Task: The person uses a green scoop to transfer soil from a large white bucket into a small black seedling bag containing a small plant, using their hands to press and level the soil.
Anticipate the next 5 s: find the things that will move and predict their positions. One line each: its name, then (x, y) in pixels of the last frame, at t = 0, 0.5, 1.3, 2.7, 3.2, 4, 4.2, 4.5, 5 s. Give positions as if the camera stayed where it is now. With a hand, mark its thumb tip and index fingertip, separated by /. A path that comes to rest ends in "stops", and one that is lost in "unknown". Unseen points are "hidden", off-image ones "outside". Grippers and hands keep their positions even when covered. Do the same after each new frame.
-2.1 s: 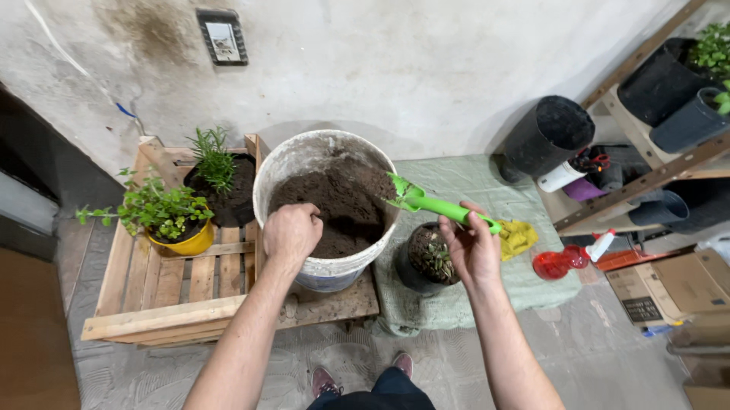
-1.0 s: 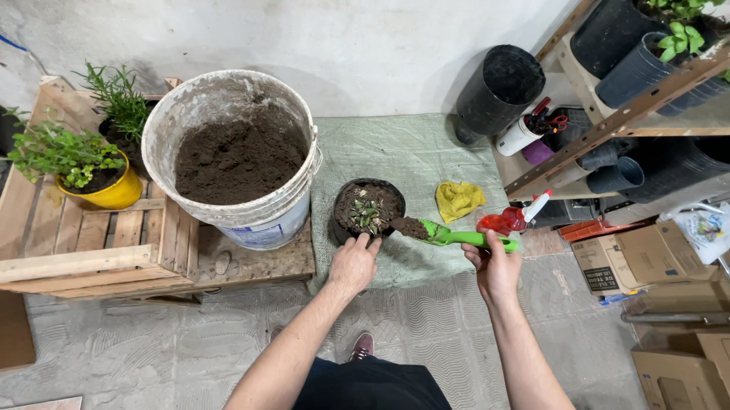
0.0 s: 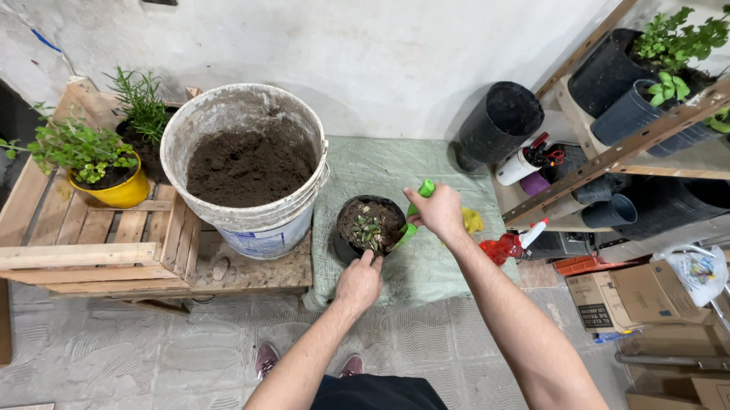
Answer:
green plastic garden scoop: (414, 213) (410, 215) (416, 215) (407, 216) (414, 221) (405, 227) (399, 228) (394, 231) (404, 212)
left hand: (378, 282)/(379, 262) (381, 277)/(377, 260) (399, 266)/(400, 236) (355, 266)/(352, 254) (355, 253)/(349, 252) (360, 248)/(356, 239) stops
right hand: (407, 192)/(416, 202) (402, 195)/(411, 204) (410, 196)/(416, 204) (394, 218)/(404, 214) (410, 202)/(418, 210) (398, 208)/(406, 219) (393, 208)/(402, 221) (397, 208)/(403, 222) (392, 203)/(408, 211)

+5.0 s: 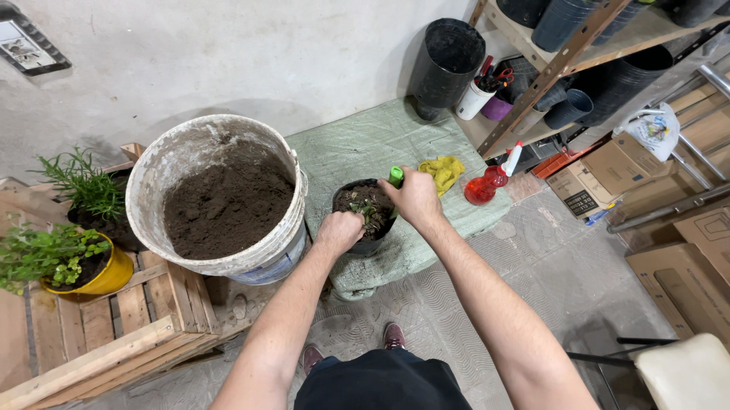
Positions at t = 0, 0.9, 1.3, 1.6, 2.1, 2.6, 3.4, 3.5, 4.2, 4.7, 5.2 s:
green plastic garden scoop: (395, 187) (267, 132) (229, 167) (226, 164) (256, 197) (254, 187) (252, 176) (251, 190) (254, 191) (254, 178) (252, 216)
left hand: (361, 230)/(355, 228) (206, 185)/(197, 195) (196, 205)/(193, 214) (196, 206)/(194, 216) (195, 204)/(192, 213) (215, 216)/(212, 217) (193, 211)/(194, 210) (192, 210)/(193, 209) (206, 208)/(205, 208) (194, 208)/(194, 205) (193, 201)/(188, 200)
right hand: (381, 184)/(398, 184) (280, 131)/(269, 116) (234, 178)/(225, 170) (247, 163)/(249, 170) (270, 204)/(273, 203) (275, 189)/(278, 177) (272, 188)/(271, 184) (272, 199)/(274, 197) (278, 194)/(279, 180) (278, 189)/(277, 186) (265, 211)/(265, 209)

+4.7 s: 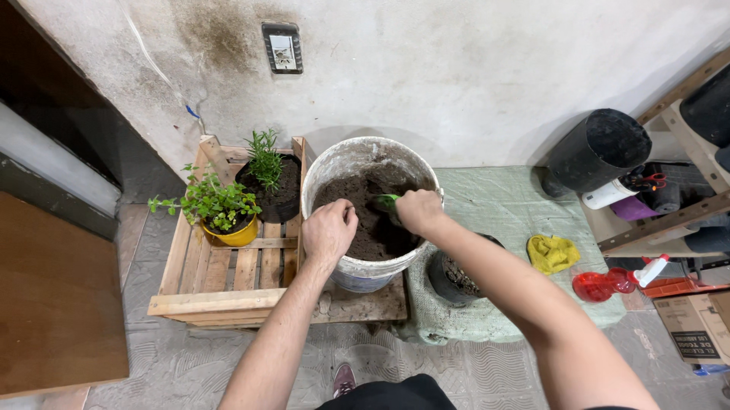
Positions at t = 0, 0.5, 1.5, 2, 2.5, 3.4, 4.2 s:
green plastic garden scoop: (390, 199) (394, 235) (413, 224) (413, 222) (416, 226) (416, 231) (483, 213)
left hand: (351, 211)/(351, 208) (354, 206)/(350, 203) (354, 207)/(353, 204) (354, 210)/(354, 198) (353, 219)/(362, 197) (363, 230)/(371, 190) (364, 224)/(359, 197)
right hand: (407, 216)/(406, 213) (410, 235)/(405, 232) (436, 235)/(431, 219) (437, 235)/(432, 219) (444, 247)/(441, 225) (446, 255)/(442, 233) (521, 244)/(521, 224)

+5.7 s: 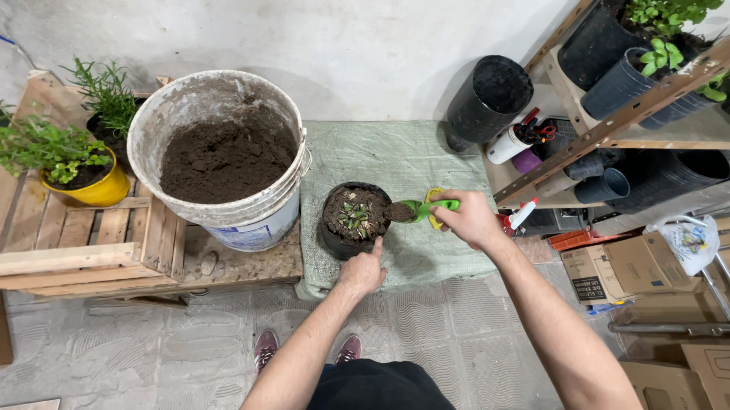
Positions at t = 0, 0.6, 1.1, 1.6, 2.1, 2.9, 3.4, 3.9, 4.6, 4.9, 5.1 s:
green plastic garden scoop: (422, 210) (392, 207) (391, 200) (379, 192) (386, 203) (360, 227) (363, 225) (369, 221) (383, 228) (386, 229) (394, 225)
left hand: (386, 272)/(378, 241) (383, 270)/(373, 245) (365, 273)/(362, 251) (359, 272)/(364, 248) (354, 272)/(362, 249) (341, 274)/(354, 250) (341, 271)/(357, 251) (328, 260)/(345, 240) (326, 262)/(340, 241) (329, 263)/(345, 242) (324, 259)/(340, 240)
right hand: (435, 211)/(431, 200) (385, 193)/(396, 204) (383, 187)/(394, 192) (370, 197)/(379, 195) (382, 220)/(386, 214) (351, 208)/(364, 227) (360, 207)/(366, 226) (370, 201)/(375, 221) (383, 219)/(391, 226) (389, 218)/(397, 221) (399, 216)/(408, 217)

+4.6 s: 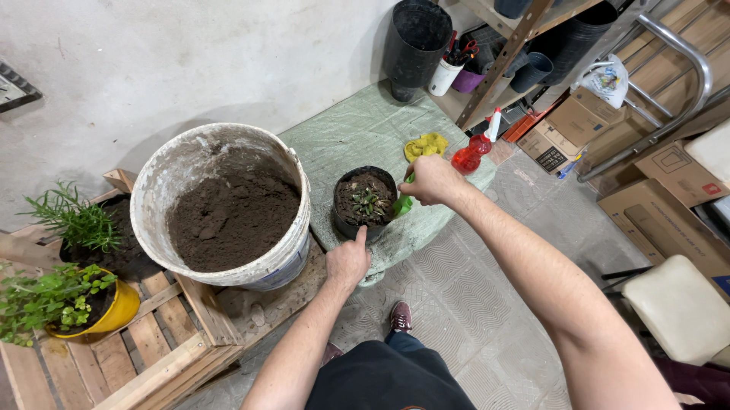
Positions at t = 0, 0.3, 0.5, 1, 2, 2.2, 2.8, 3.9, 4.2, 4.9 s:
green plastic garden scoop: (404, 198) (406, 198) (413, 191) (376, 104) (263, 189) (248, 200) (254, 214) (282, 192) (281, 196) (282, 184)
left hand: (366, 253)/(365, 230) (368, 253)/(370, 228) (363, 252)/(365, 230) (340, 180)/(339, 175) (204, 219)/(205, 225) (201, 217)/(202, 224) (199, 216)/(199, 222) (233, 225)/(215, 203) (238, 229)/(216, 202) (233, 226)/(224, 227)
right hand: (401, 190)/(408, 193) (405, 187)/(410, 186) (415, 181)/(419, 178) (407, 95)/(400, 82) (250, 195)/(259, 195) (263, 197)/(260, 189) (265, 209)/(259, 206) (308, 193)/(301, 181) (310, 192)/(303, 181) (317, 186)/(306, 172)

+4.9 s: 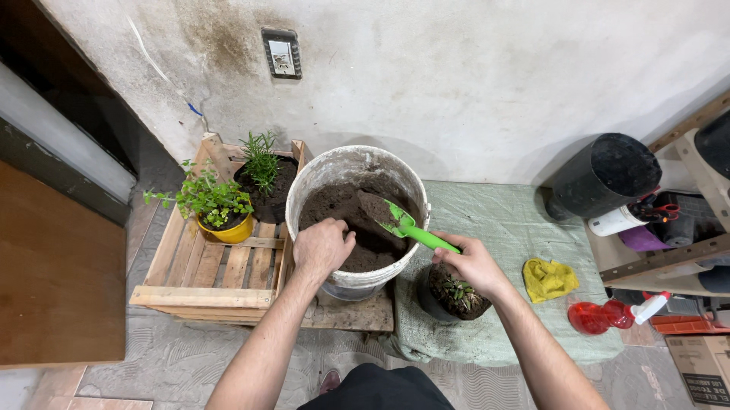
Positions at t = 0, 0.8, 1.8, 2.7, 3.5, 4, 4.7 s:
green plastic garden scoop: (411, 230) (414, 234) (414, 234) (561, 329) (517, 297) (511, 300) (441, 226)
left hand: (354, 236)/(346, 232) (352, 241)/(344, 242) (354, 244)/(346, 247) (359, 245)/(352, 241) (359, 244)/(352, 241) (359, 244)/(352, 241) (335, 221)/(334, 213)
right hand: (437, 251)/(435, 233) (453, 248)/(447, 235) (448, 259)/(447, 244) (602, 366)/(604, 349) (522, 330)/(517, 310) (516, 332)/(512, 311) (471, 257)/(469, 232)

